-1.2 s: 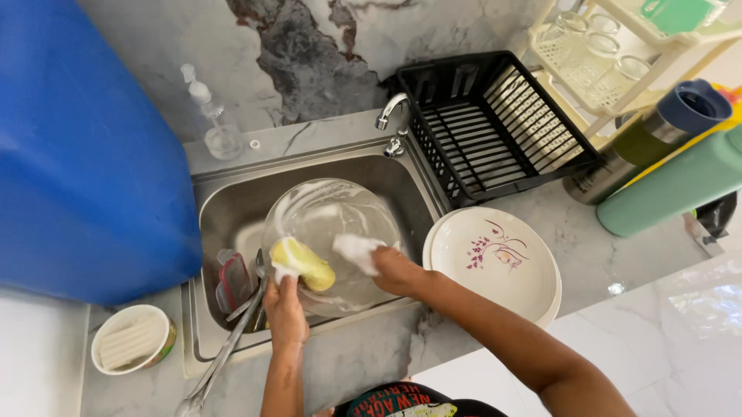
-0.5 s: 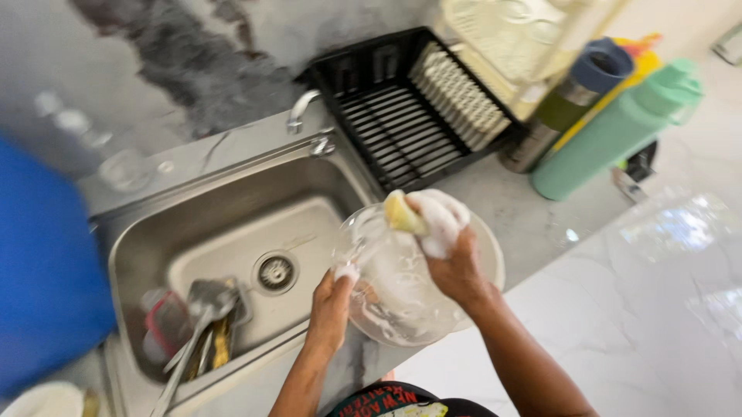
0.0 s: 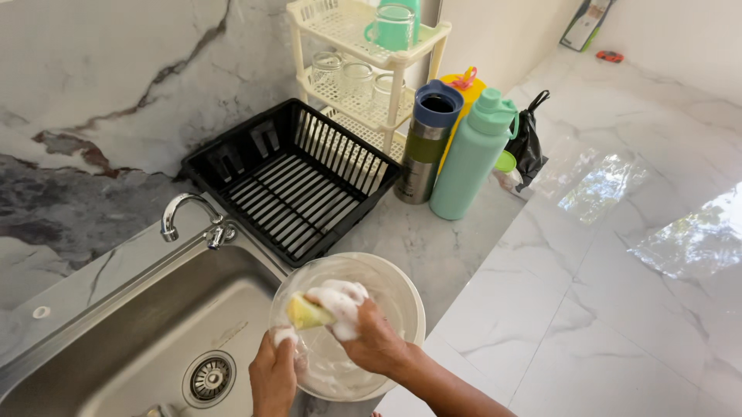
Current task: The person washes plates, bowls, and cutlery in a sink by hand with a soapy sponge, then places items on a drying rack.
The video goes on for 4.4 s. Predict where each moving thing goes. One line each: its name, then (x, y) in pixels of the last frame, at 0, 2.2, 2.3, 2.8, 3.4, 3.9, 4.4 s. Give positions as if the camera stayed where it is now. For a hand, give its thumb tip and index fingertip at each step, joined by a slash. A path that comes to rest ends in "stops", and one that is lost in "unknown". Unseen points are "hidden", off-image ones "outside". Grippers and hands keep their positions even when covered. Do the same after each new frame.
clear glass plate: (342, 328) (361, 321) stops
yellow soapy sponge: (311, 310) (600, 325) (575, 289) (250, 289) (193, 371) (249, 345) (205, 367)
small clear drinking glass: (394, 28) outside (358, 21) (232, 312) (173, 392) (253, 364) (220, 373)
left hand: (287, 348)/(292, 340) (377, 2)/(356, 1) (354, 32)/(328, 35) (197, 312)/(213, 294) (164, 368)/(184, 329) (228, 354)/(260, 335) (207, 362)/(201, 355)
right hand: (325, 322)/(309, 305) (599, 314)/(593, 334) (572, 283)/(574, 310) (265, 321)/(256, 304) outside/(208, 383) (225, 343)/(244, 338) (218, 375)/(212, 341)

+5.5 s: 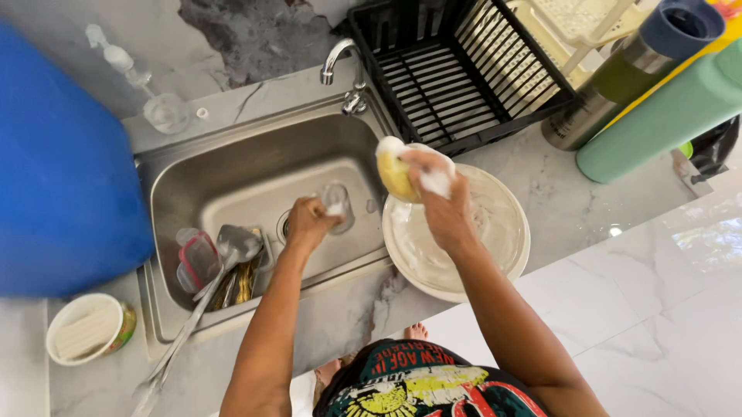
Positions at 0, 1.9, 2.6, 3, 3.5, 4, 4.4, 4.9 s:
yellow soapy sponge: (397, 173) (687, 268) (700, 275) (695, 204) (406, 114) (412, 157) (399, 150) (346, 171)
small clear drinking glass: (335, 207) hidden hidden (347, 227) stops
mint green plastic mug: outside outside outside outside (389, 136) (362, 150) (349, 151) (308, 158)
left hand: (348, 225)/(329, 220) outside outside (512, 33)/(493, 44) (394, 177)/(393, 180) (340, 173)/(338, 180) (328, 175)/(333, 185) (286, 188)/(294, 199)
right hand: (402, 174)/(398, 164) (700, 285)/(705, 275) (713, 273)/(714, 284) (729, 220)/(711, 208) (417, 122)/(419, 96) (423, 154)/(422, 153) (388, 168)/(408, 172) (357, 203)/(359, 199)

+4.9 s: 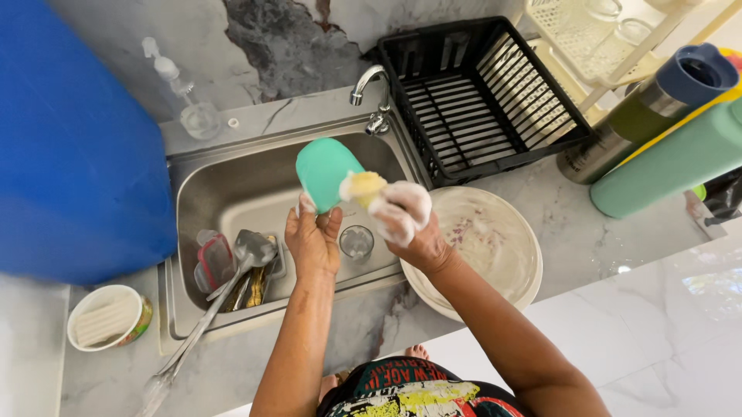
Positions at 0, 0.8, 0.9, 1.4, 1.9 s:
yellow soapy sponge: (365, 188) (370, 201) (373, 201) (556, 257) (635, 315)
mint green plastic mug: (329, 173) (365, 162) (361, 157) (340, 213) (366, 207)
left hand: (305, 200)/(312, 211) (333, 181)/(333, 191) (333, 169)/(333, 175) (350, 204)/(360, 199) (376, 218)/(376, 210)
right hand: (373, 220)/(376, 216) (377, 232)/(372, 212) (392, 239)/(381, 219) (569, 280)/(565, 259) (688, 341)/(683, 328)

